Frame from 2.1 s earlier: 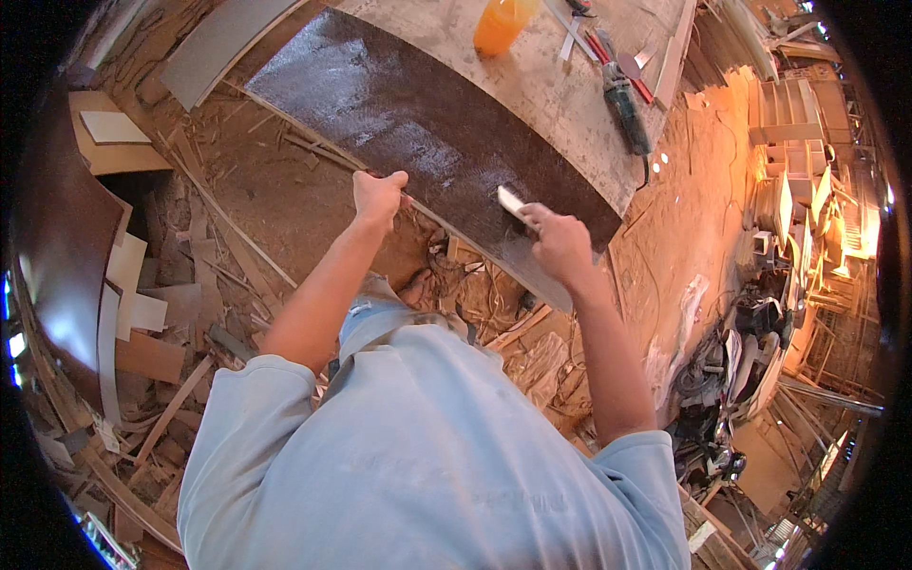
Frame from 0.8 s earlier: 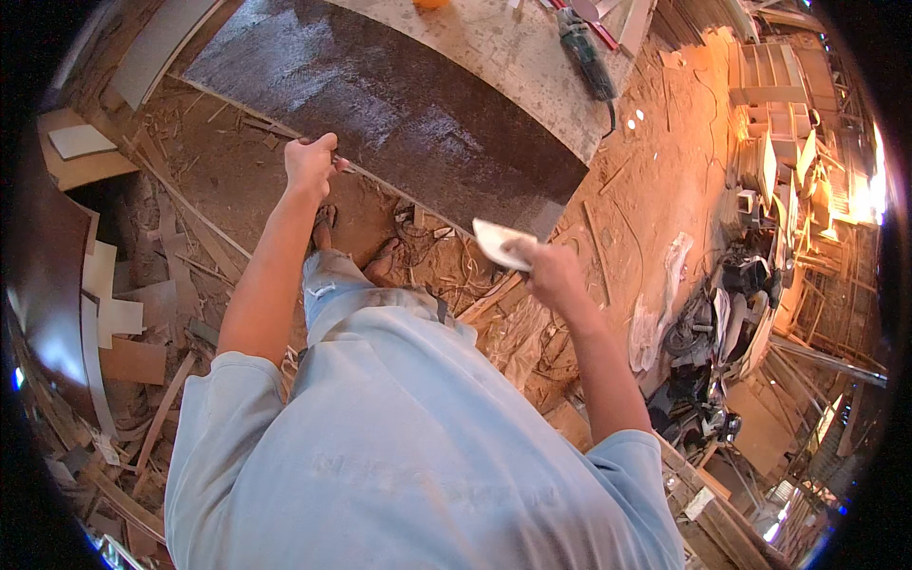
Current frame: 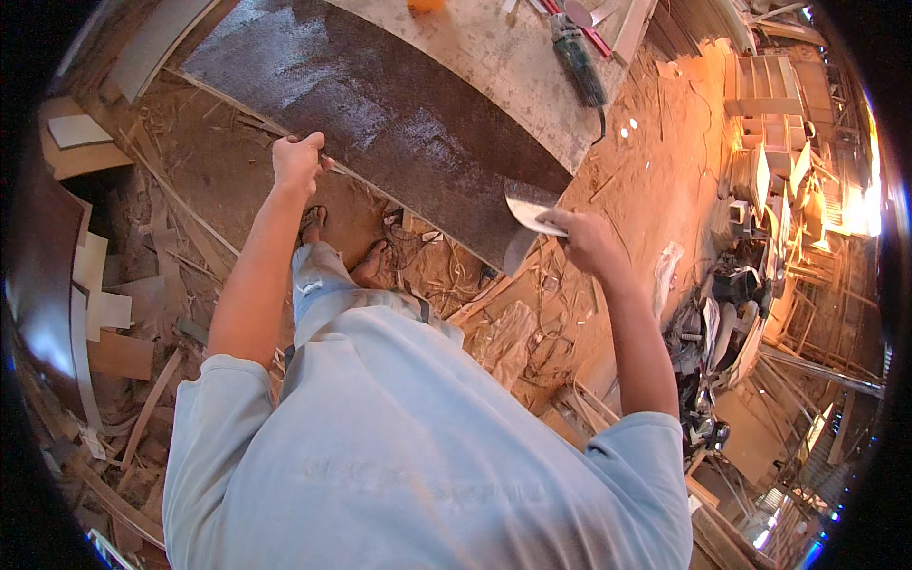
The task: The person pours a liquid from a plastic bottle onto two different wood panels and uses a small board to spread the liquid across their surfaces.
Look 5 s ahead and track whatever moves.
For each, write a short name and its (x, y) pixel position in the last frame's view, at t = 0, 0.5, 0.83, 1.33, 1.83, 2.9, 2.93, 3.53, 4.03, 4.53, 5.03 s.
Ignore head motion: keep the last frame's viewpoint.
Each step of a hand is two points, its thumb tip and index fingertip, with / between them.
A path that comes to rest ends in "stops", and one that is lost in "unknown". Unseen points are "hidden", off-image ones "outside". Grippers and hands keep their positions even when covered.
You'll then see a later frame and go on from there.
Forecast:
dark brown laminate sheet: (385, 111) (388, 106) (390, 110) (391, 112) (389, 115) (385, 112) (385, 111) (343, 76) (314, 93) (343, 88) (332, 97)
small white spreader board: (533, 214) (516, 231) (512, 241) (525, 241) (513, 276) (496, 305) (503, 295) (464, 82) (242, 39) (517, 216) (213, 48)
left hand: (321, 137)/(304, 138) (323, 136)/(306, 137) (323, 139)/(304, 137) (322, 136)/(304, 136) (322, 138)/(302, 136) (326, 138)/(307, 139) (326, 137)/(306, 138) (339, 149)/(320, 153) (351, 162)/(330, 159) (337, 146)/(316, 147) (362, 154)/(341, 155)
right hand: (561, 237)/(543, 220) (551, 252)/(534, 228) (539, 267)/(524, 244) (548, 276)/(536, 251) (540, 297)/(525, 275) (522, 316)/(516, 293) (528, 311)/(523, 287) (450, 102)/(468, 82) (275, 35)/(268, 37) (521, 236)/(521, 213) (218, 61)/(238, 49)

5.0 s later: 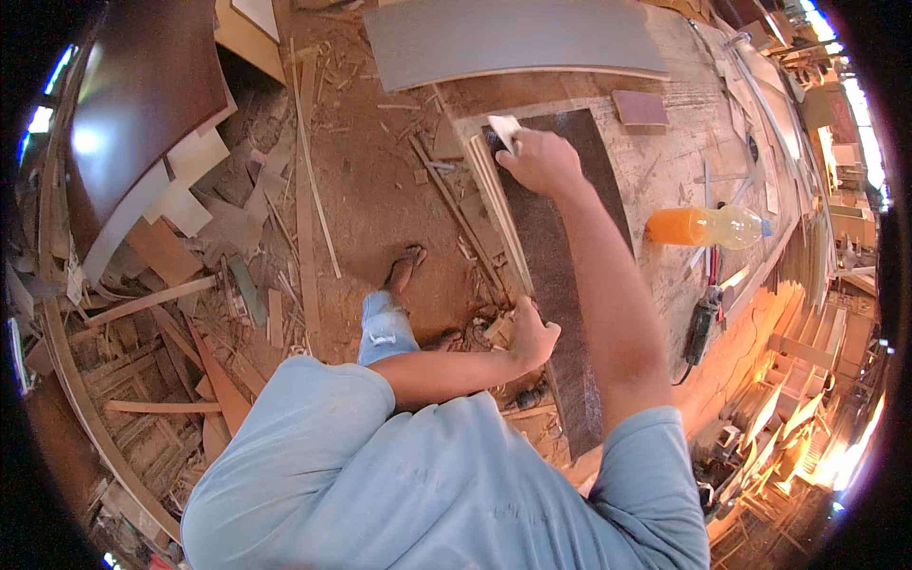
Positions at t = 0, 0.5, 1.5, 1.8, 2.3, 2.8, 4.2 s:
dark brown laminate sheet: (563, 271) (584, 288) (588, 295) (601, 290) (611, 316) (153, 198) (129, 26)
small white spreader board: (504, 133) (558, 342) (642, 434) (634, 432) (639, 440) (635, 310) outside
left hand: (549, 323)/(532, 309) (509, 281)/(493, 269) (539, 236)/(526, 233) (545, 235)/(540, 234) (514, 247)/(546, 237) (153, 212)/(202, 150) (113, 95)/(129, 71)
right hand: (506, 159)/(522, 156) (583, 358)/(555, 345) (656, 428)/(642, 414) (651, 426)/(634, 414) (657, 441)/(643, 427) (645, 317)/(625, 288) outside

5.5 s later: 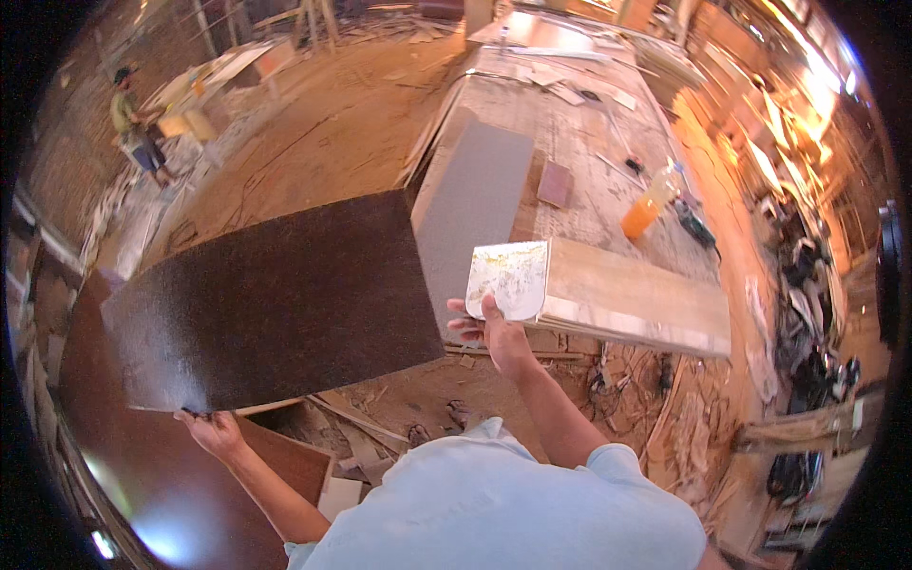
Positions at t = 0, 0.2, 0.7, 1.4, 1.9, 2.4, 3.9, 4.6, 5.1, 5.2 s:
dark brown laminate sheet: (271, 302) (326, 250) (520, 126) (612, 87) (612, 142) (622, 147) stops
small white spreader board: (507, 281) (557, 331) (686, 408) (716, 447) (720, 425) (731, 375) (757, 343) (756, 353) (754, 345) (753, 345)
plastic bottle of orange liquid: (653, 199) (653, 199) (653, 199) (653, 199) (653, 199) (653, 199) (710, 294) (722, 273) (714, 276) (709, 277)
left hand: (196, 407)/(186, 390) (208, 322)/(206, 309) (363, 155)/(376, 137) (573, 101)/(583, 93) (611, 153)/(614, 156) (572, 170)/(562, 176) (702, 307)/(697, 282) (714, 293)/(713, 280) (707, 294)/(708, 277) (701, 295)/(703, 277)
right hand: (493, 295)/(468, 296) (544, 341)/(519, 337) (682, 409)/(667, 396) (717, 442)/(703, 432) (719, 429)/(702, 425) (727, 372)/(716, 372) (774, 351)/(763, 349) (764, 358)/(757, 356) (762, 348)/(756, 346) (762, 346)/(755, 343)

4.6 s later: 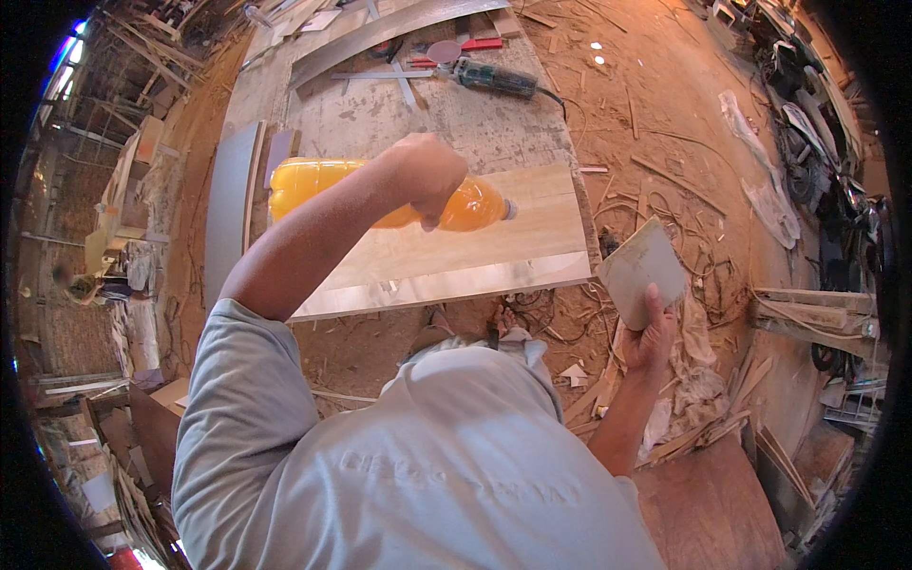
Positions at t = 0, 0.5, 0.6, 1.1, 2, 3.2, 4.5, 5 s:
small white spreader board: (643, 272) (626, 262) (618, 264) (453, 230) (534, 252) (538, 217) (498, 237) (477, 236)
plastic bottle of orange liquid: (392, 195) (395, 202) (383, 210) (320, 261) (294, 120) (308, 123) stops
left hand: (420, 224)/(433, 191) (420, 225)/(435, 185) (407, 232)/(424, 189) (327, 286)/(338, 231) (319, 108)/(301, 100) (359, 285)/(335, 276) (346, 301)/(332, 313) (320, 315)/(335, 315)
right hand: (654, 288)/(657, 272) (638, 272)/(643, 256) (632, 271)/(635, 254) (459, 228)/(468, 205) (533, 257)/(548, 236) (556, 205)/(565, 193) (511, 209)/(509, 206) (485, 207)/(477, 203)

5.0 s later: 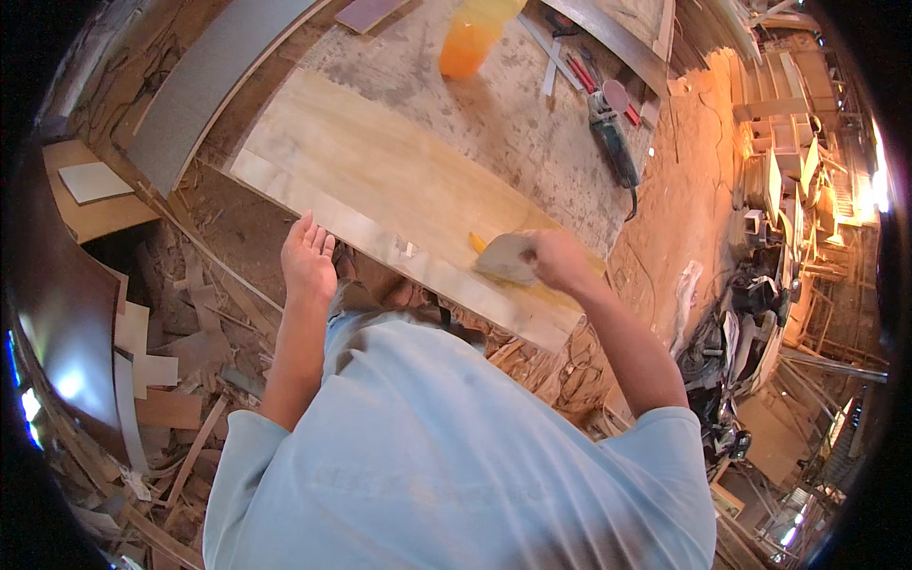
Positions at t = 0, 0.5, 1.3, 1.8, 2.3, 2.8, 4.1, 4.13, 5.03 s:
small white spreader board: (507, 258) (489, 228) (410, 179) (368, 154) (348, 119) (323, 87) (279, 135) (274, 138) (253, 103)
left hand: (303, 214)/(306, 214) (254, 178)/(227, 170) (262, 183)/(240, 170) (255, 179)/(252, 175) (254, 179)/(251, 181) (257, 179)/(256, 174) (249, 228)/(243, 218) (248, 234)/(243, 225) (261, 197)/(277, 181)
right hand: (536, 245)/(530, 233) (513, 216)/(512, 212) (443, 164)/(442, 158) (395, 129)/(395, 122) (363, 96)/(369, 89) (329, 68)/(337, 62) (282, 114)/(287, 119) (271, 112)/(276, 118) (270, 97)/(276, 92)

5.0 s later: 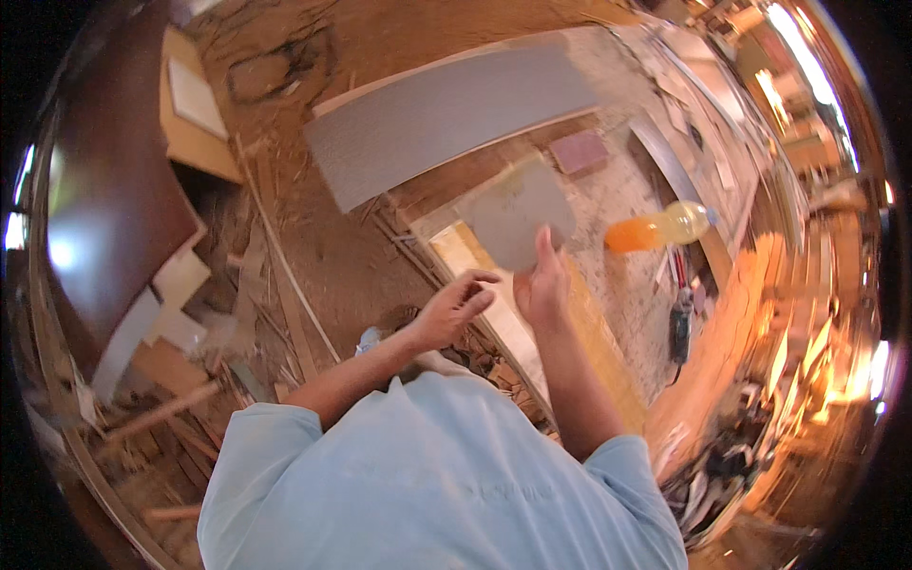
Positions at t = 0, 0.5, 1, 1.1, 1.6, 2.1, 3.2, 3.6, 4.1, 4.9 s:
small white spreader board: (517, 214) (604, 383) (606, 465) (595, 481) (614, 451) (634, 405) (627, 376) (596, 357) (551, 297) (433, 234)
plastic bottle of orange liquid: (660, 228) (660, 228) (664, 230) (661, 225) (761, 189) (489, 191) (558, 274) (605, 264) (624, 165) (617, 155)
left hand: (488, 295)/(495, 284) (588, 382)/(576, 391) (662, 250)/(660, 206) (662, 246)/(664, 210) (742, 207)/(757, 166) (458, 212)/(494, 187) (505, 275)/(551, 242) (575, 268)/(593, 209) (621, 186)/(625, 147) (482, 136)/(485, 115)
right hand: (548, 230)/(535, 216) (591, 386)/(607, 376) (605, 480)/(607, 468) (594, 496)/(594, 484) (609, 461)/(612, 454) (635, 423)/(635, 409) (616, 389)/(620, 375) (592, 374)/(606, 353) (552, 331)/(558, 307) (433, 263)/(435, 252)

